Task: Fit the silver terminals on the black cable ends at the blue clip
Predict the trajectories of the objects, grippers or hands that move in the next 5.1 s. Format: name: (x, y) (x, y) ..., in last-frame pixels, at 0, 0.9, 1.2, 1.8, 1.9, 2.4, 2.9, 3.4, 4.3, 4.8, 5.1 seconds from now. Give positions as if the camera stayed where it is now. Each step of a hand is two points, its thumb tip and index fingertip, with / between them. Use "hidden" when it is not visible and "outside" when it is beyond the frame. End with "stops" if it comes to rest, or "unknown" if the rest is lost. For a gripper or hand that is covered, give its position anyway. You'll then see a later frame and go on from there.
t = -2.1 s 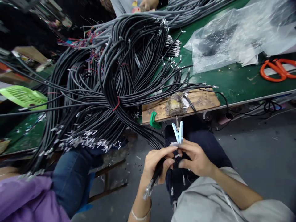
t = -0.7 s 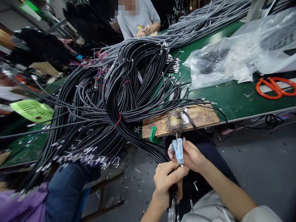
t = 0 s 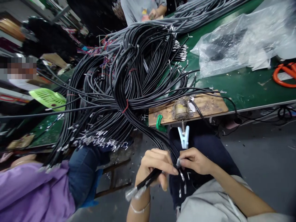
bunch of black cables with silver ends: (155, 174) (172, 173) (173, 169) (170, 169) (171, 169) (175, 179) (164, 172) (171, 168) (179, 170) (161, 171) (163, 162)
left hand: (169, 190)/(176, 175) (181, 161)/(185, 162) (182, 156)/(183, 159) (182, 158)/(184, 163) (183, 158)/(184, 165) (184, 164)/(191, 158) (177, 168)/(180, 155) (189, 167)/(190, 161) (187, 153)/(193, 155) (177, 182)/(181, 164) (179, 162)/(177, 160)
right hand: (178, 164)/(179, 170) (184, 151)/(187, 160) (181, 152)/(183, 154) (186, 156)/(182, 151) (187, 155)/(185, 155) (184, 162)/(190, 162) (182, 167)/(178, 166) (187, 161)/(190, 165) (188, 126)/(178, 138) (190, 151)/(186, 153) (179, 160)/(180, 165)

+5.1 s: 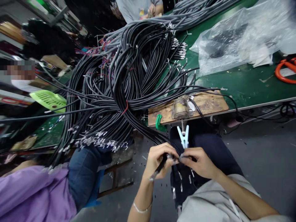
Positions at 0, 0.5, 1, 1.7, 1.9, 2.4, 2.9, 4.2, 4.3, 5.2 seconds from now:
bunch of black cables with silver ends: (163, 162) (171, 169) (172, 164) (171, 163) (172, 164) (172, 163) (169, 160) (174, 163) stops
left hand: (179, 162)/(177, 160) (183, 161)/(184, 159) (182, 152)/(184, 154) (182, 151)/(181, 166) (185, 157)/(183, 163) (189, 158)/(185, 160) (185, 152)/(182, 155) (185, 153)/(185, 152) (184, 152)/(184, 153) (186, 152)/(185, 156)
right hand: (180, 160)/(181, 164) (183, 154)/(185, 159) (188, 147)/(184, 153) (185, 155)/(186, 154) (183, 149)/(186, 152) (188, 155)/(187, 154) (184, 125)/(178, 135) (187, 144)/(188, 149) (186, 145)/(184, 146) (191, 146)/(197, 135)

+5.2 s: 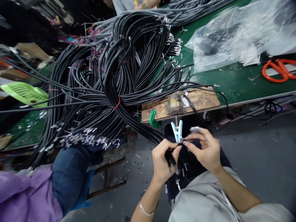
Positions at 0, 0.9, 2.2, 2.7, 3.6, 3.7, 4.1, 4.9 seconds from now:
bunch of black cables with silver ends: (169, 157) (173, 155) (165, 162) (165, 154) (169, 159) (168, 159) (171, 160) (167, 161)
left hand: (179, 147)/(179, 151) (180, 144)/(179, 149) (183, 154)/(179, 157) (179, 146)/(178, 150) (180, 150)/(180, 150) (180, 150)/(181, 151) (181, 149)/(180, 151) (184, 159)/(179, 159)
right hand: (185, 141)/(190, 130) (184, 141)/(184, 136) (182, 123)/(180, 133) (181, 117)/(170, 129) (181, 140)/(180, 146) (181, 141)/(181, 147) (183, 143)/(186, 151) (182, 149)/(180, 151)

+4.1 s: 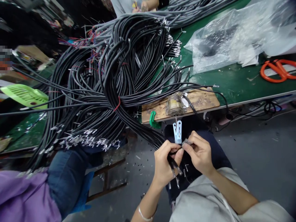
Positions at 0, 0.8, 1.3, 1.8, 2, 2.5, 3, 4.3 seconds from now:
bunch of black cables with silver ends: (171, 160) (167, 161) (166, 166) (157, 162) (157, 162) (162, 175) (171, 163) (167, 157)
left hand: (181, 150)/(181, 151) (184, 160)/(180, 159) (180, 155)/(180, 157) (170, 153)/(171, 157) (173, 157)/(171, 156) (175, 161)/(179, 165) (179, 148)/(184, 151) (175, 148)/(178, 147)
right hand: (183, 143)/(186, 151) (183, 150)/(180, 151) (180, 133)/(182, 138) (172, 157)/(166, 144) (171, 157)/(173, 162) (180, 134)/(181, 142) (180, 122)/(172, 130) (190, 141)/(190, 141)

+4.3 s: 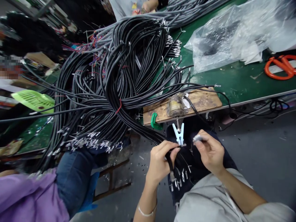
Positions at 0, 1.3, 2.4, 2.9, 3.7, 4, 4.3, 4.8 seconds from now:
bunch of black cables with silver ends: (169, 159) (172, 163) (166, 166) (167, 162) (169, 162) (168, 162) (168, 165) (170, 160)
left hand: (177, 150)/(180, 148) (179, 148)/(181, 157) (182, 156)/(179, 160) (181, 152)/(179, 156) (181, 153)/(181, 152) (177, 152)/(181, 158) (182, 155)/(178, 163) (182, 151)/(180, 158)
right hand: (192, 143)/(192, 143) (183, 148)/(183, 147) (181, 123)/(177, 136) (189, 121)/(182, 132) (185, 147)/(186, 156) (184, 147)/(179, 152) (184, 147)/(185, 151) (184, 146)/(185, 144)

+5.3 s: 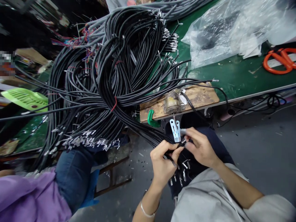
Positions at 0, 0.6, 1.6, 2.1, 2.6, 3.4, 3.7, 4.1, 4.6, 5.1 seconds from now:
bunch of black cables with silver ends: (169, 155) (166, 162) (163, 161) (169, 155) (170, 154) (171, 156) (168, 155) (170, 157) (168, 158) (166, 149)
left hand: (180, 145)/(179, 151) (181, 156)/(178, 160) (176, 153)/(178, 155) (179, 149)/(181, 147) (176, 146)/(180, 150) (178, 148)/(181, 157) (174, 145)/(176, 153) (179, 152)/(177, 163) (176, 155)/(174, 158) (176, 145)/(174, 151)
right hand: (186, 140)/(181, 138) (179, 135)/(186, 144) (195, 127)/(190, 131) (185, 141)/(184, 150) (184, 139)/(184, 149) (183, 144)/(185, 145) (179, 147)/(182, 151) (177, 159)/(178, 164) (180, 126)/(179, 135) (180, 119)/(170, 131)

